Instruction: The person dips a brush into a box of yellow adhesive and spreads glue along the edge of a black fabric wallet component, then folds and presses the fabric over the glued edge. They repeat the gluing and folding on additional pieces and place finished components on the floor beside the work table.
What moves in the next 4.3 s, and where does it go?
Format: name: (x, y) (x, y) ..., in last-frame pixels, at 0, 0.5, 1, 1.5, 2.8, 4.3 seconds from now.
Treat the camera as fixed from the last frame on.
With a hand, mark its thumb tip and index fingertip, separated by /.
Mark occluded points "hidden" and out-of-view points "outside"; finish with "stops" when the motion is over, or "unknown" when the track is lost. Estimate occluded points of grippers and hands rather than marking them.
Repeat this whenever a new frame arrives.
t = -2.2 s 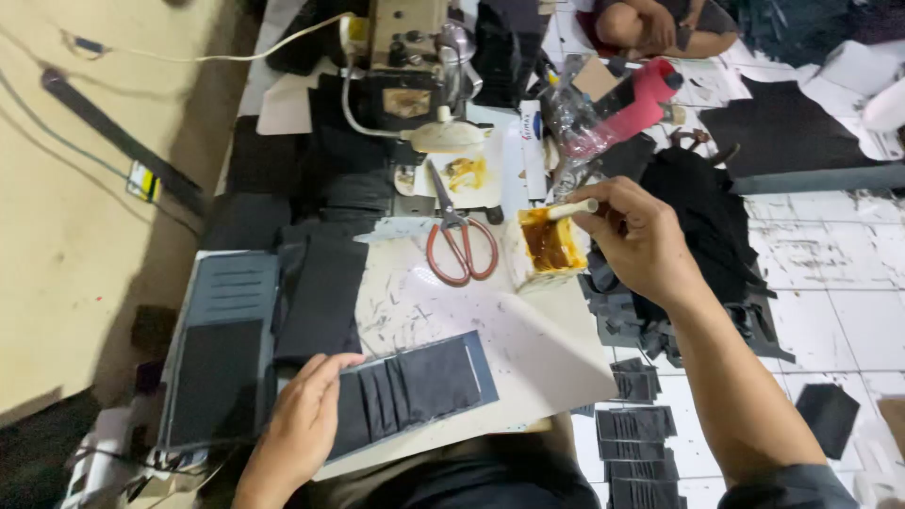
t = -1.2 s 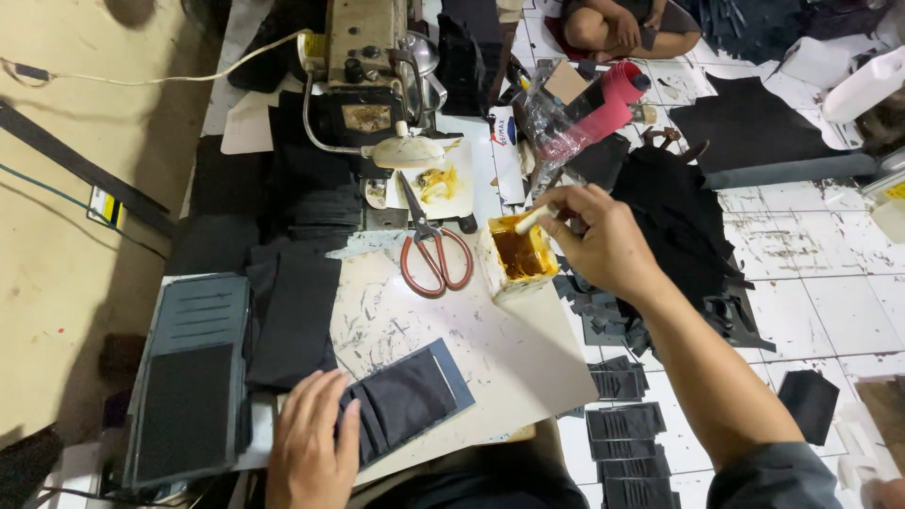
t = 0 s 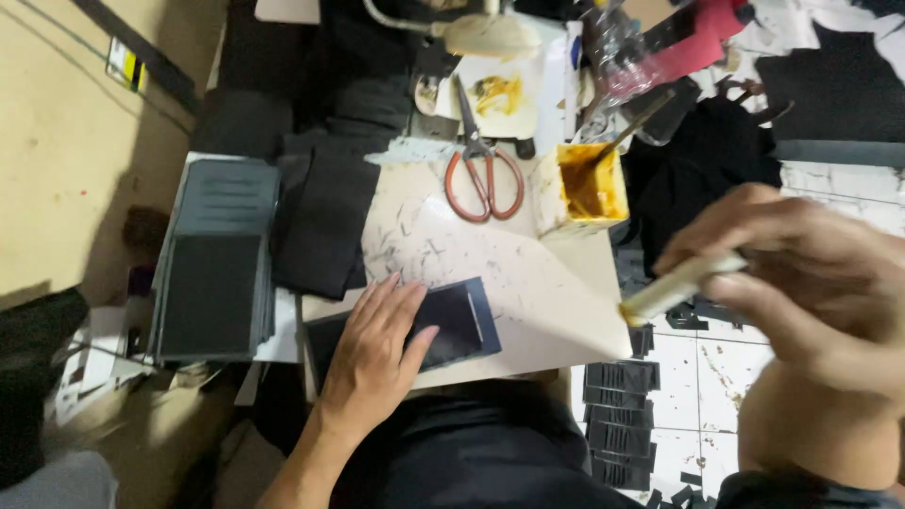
white glue applicator stick: (679, 287) (466, 278) (466, 287) (470, 296) (480, 340) (535, 354)
right hand: (720, 282)/(712, 260) (474, 277)/(469, 257) (476, 285)/(466, 268) (471, 293)/(460, 280) (479, 336)/(471, 326) (539, 352)/(524, 342)

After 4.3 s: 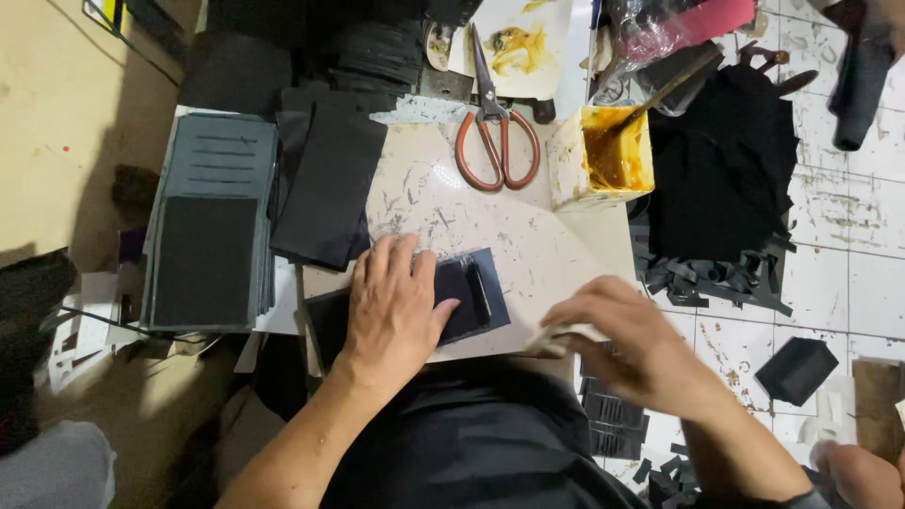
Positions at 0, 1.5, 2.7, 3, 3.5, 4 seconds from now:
white glue applicator stick: (559, 336) (530, 239) (542, 253) (449, 238) (442, 290) (505, 171)
gray wallet panel with black pleats: (417, 308) (474, 315) stops
left hand: (452, 304)/(427, 257) (449, 292)/(430, 212) (427, 235)/(406, 178) (421, 224)/(398, 174) (420, 225)/(393, 170) (420, 225)/(400, 178)
right hand: (562, 334)/(547, 323) (536, 234)/(532, 215) (543, 251)/(542, 233) (450, 234)/(441, 223) (447, 288)/(433, 281) (509, 195)/(508, 174)

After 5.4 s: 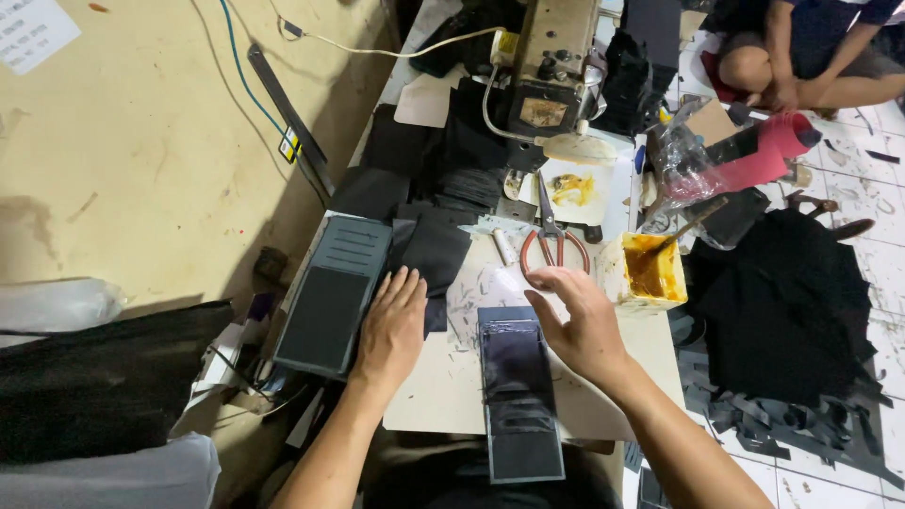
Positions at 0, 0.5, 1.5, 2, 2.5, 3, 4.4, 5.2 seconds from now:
gray wallet panel with black pleats: (519, 392) (519, 392) (519, 392) (519, 392) (519, 392) (519, 392) (519, 392) (529, 414)
black lining fabric piece: (428, 264) (527, 378) (528, 380) (526, 367) (523, 366) (530, 370) (521, 387) (532, 440)
left hand: (424, 301)/(422, 279) (539, 453)/(521, 404) (499, 353)/(485, 364) (499, 348)/(485, 360) (494, 350)/(483, 361) (514, 372)/(506, 337) outside/(569, 429) (512, 498)/(494, 483)
right hand: (524, 292)/(520, 275) (521, 350)/(526, 365) (547, 339)/(563, 299) (544, 336)/(558, 294) (537, 327)/(565, 277) (527, 319)/(564, 268) (523, 314)/(528, 264) (452, 391)/(450, 327)

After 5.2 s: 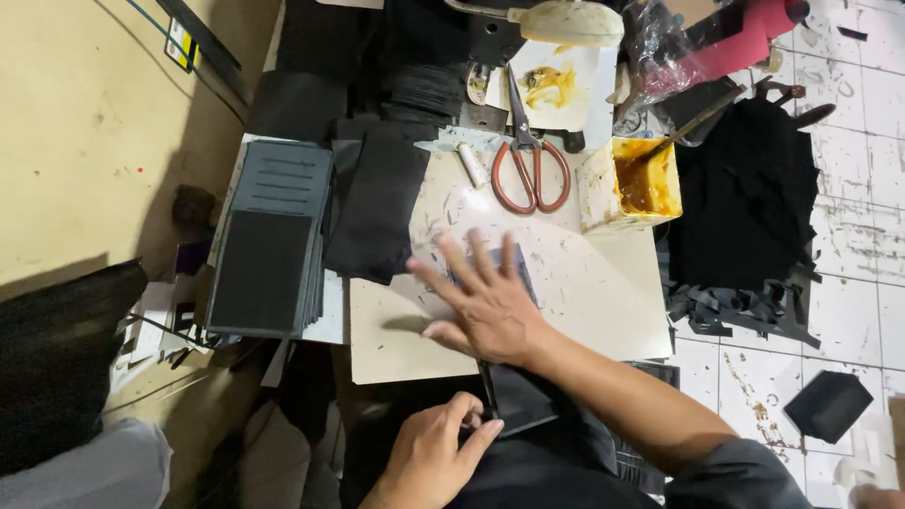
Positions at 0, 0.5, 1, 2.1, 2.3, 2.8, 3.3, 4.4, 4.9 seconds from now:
white glue applicator stick: (472, 165) (467, 176) (603, 190) (627, 192) (639, 200) (542, 267) (522, 261) (529, 319) (529, 320)
gray wallet panel with black pleats: (506, 346) (437, 345) (436, 321) (439, 312) stops
black lining fabric piece: (511, 372) (435, 351) (436, 322) (438, 312) stops
left hand: (493, 429)/(474, 416) (374, 385)/(383, 352) (371, 310)/(397, 282) (489, 327)/(480, 279) (492, 328)/(482, 273) (497, 329)/(481, 274) (496, 331)/(484, 279) (494, 324)/(483, 271) (491, 313)/(483, 272)
right hand: (424, 332)/(417, 264) (474, 206)/(472, 182) (606, 197)/(604, 178) (647, 181)/(638, 167) (656, 190)/(645, 182) (549, 265)/(547, 243) (528, 256)/(525, 240) (538, 313)/(526, 301) (536, 312)/(527, 308)

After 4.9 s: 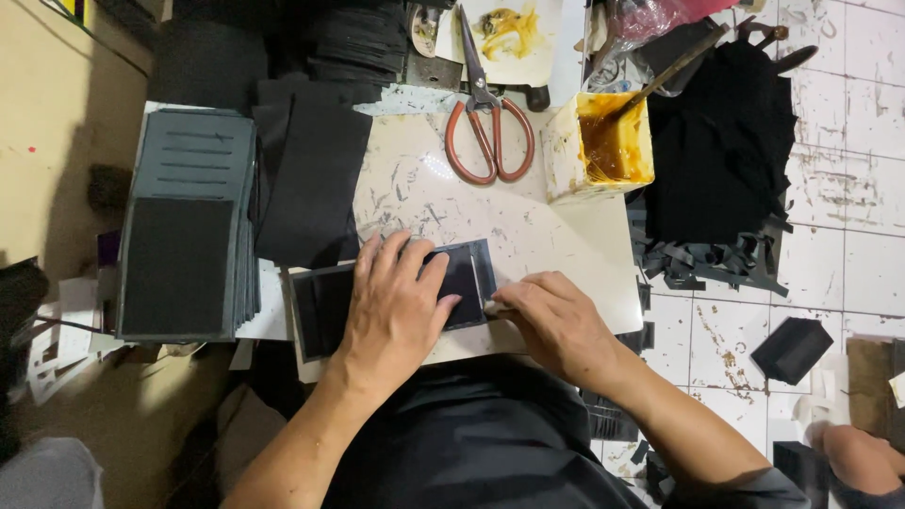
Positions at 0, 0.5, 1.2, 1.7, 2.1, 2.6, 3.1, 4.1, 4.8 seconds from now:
white glue applicator stick: (496, 307) (643, 175) (634, 172) (484, 213) (482, 203) (487, 252) (539, 290) (417, 248) (494, 221)
gray wallet panel with black pleats: (393, 298) (436, 325) (445, 316) (449, 311) stops
black lining fabric piece: (392, 300) (442, 324) (448, 324) (449, 317) (445, 311) stops
left hand: (455, 298)/(445, 253) (451, 304)/(442, 289) (430, 264)/(419, 213) (441, 270)/(416, 204) (443, 268)/(416, 207) (441, 265)/(414, 204) (415, 232)/(400, 177) (394, 213)/(376, 168) (384, 219)/(378, 177)
right hand: (503, 301)/(492, 297) (662, 185)/(669, 157) (649, 171)/(648, 143) (490, 211)/(486, 189) (484, 200)/(481, 184) (493, 251)/(488, 231) (551, 290)/(549, 280) (413, 246)/(409, 236) (498, 236)/(503, 219)

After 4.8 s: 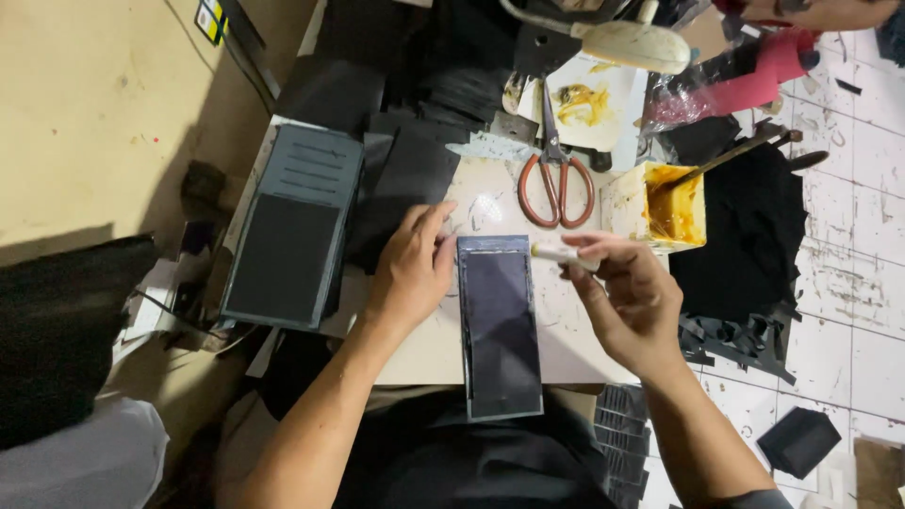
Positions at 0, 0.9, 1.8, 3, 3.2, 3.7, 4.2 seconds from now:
white glue applicator stick: (561, 256) (498, 183) stops
black lining fabric piece: (501, 332) (498, 346) (508, 303) (501, 289) (501, 290) (505, 287) (509, 296)
left hand: (453, 241)/(456, 204) (476, 414)/(486, 384) (492, 303)/(480, 306) (475, 271)/(461, 281) (475, 272)/(462, 282) (493, 297)/(489, 261) (508, 304)/(505, 269)
right hand: (570, 269)/(578, 255) (512, 213)/(515, 188) (540, 292)/(565, 232) (521, 257)/(563, 197) (523, 257)/(564, 197) (493, 247)/(539, 181) (515, 257)/(544, 194)

